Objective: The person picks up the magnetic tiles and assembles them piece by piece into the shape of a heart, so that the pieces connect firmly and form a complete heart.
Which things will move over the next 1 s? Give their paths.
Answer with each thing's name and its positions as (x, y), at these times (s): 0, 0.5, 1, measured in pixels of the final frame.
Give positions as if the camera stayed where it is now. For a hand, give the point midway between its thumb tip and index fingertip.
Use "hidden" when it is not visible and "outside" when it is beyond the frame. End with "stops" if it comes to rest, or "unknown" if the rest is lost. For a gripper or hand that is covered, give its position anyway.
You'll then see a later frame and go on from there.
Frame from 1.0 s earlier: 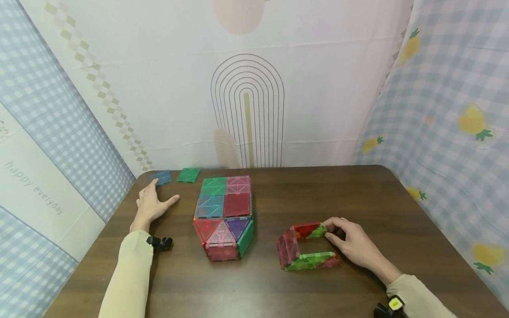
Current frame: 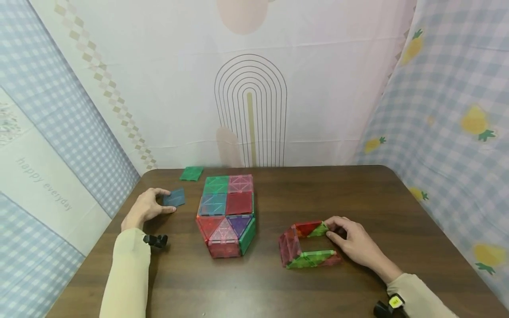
blue square magnetic tile: (174, 198) (174, 185) (209, 164)
left hand: (175, 201) (174, 186) (209, 168)

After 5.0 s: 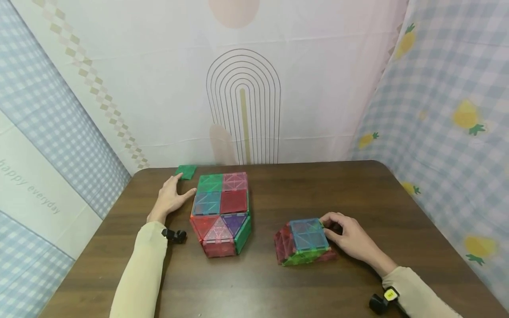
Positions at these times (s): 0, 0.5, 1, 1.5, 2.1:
green square magnetic tile: (186, 172) (184, 181) (182, 185) (179, 186) (176, 156)
left hand: (191, 180) (187, 187) (180, 187) (174, 184) (171, 156)

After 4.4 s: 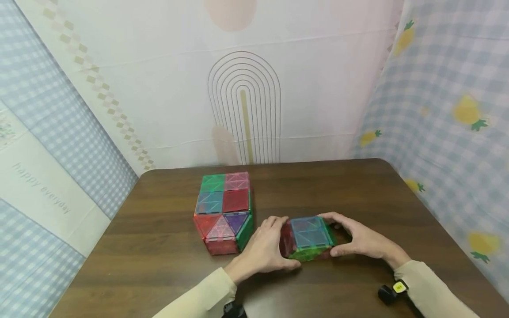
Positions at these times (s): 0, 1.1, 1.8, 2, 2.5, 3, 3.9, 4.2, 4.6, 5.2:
blue square magnetic tile: (309, 232) (314, 241) (316, 241) (316, 234) (314, 225) (310, 219) hidden hidden hidden hidden
small trapezoid magnetic tile assembly: (308, 238) (304, 231) (304, 229) (302, 224) (299, 216) (296, 214) (264, 197) (262, 197) (262, 196) (266, 188)
left hand: (296, 238) (296, 227) (260, 186) (229, 176) (213, 186) (210, 186) stops
right hand: (326, 230) (324, 225) (325, 219) (326, 215) (329, 216) (313, 226) (278, 203) (275, 203) (253, 242) (264, 227)

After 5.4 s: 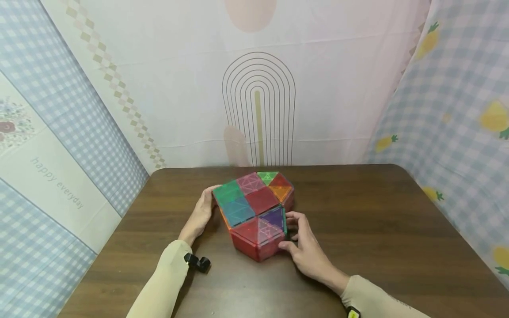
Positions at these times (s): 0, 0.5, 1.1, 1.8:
small trapezoid magnetic tile assembly: (278, 187) (268, 179) (263, 185) (262, 178)
large multicolored magnetic tile assembly: (252, 212) (271, 216) (295, 210) (293, 201)
left hand: (218, 187) (233, 213) (266, 241) (255, 200)
right hand: (284, 227) (322, 214) (335, 198) (321, 197)

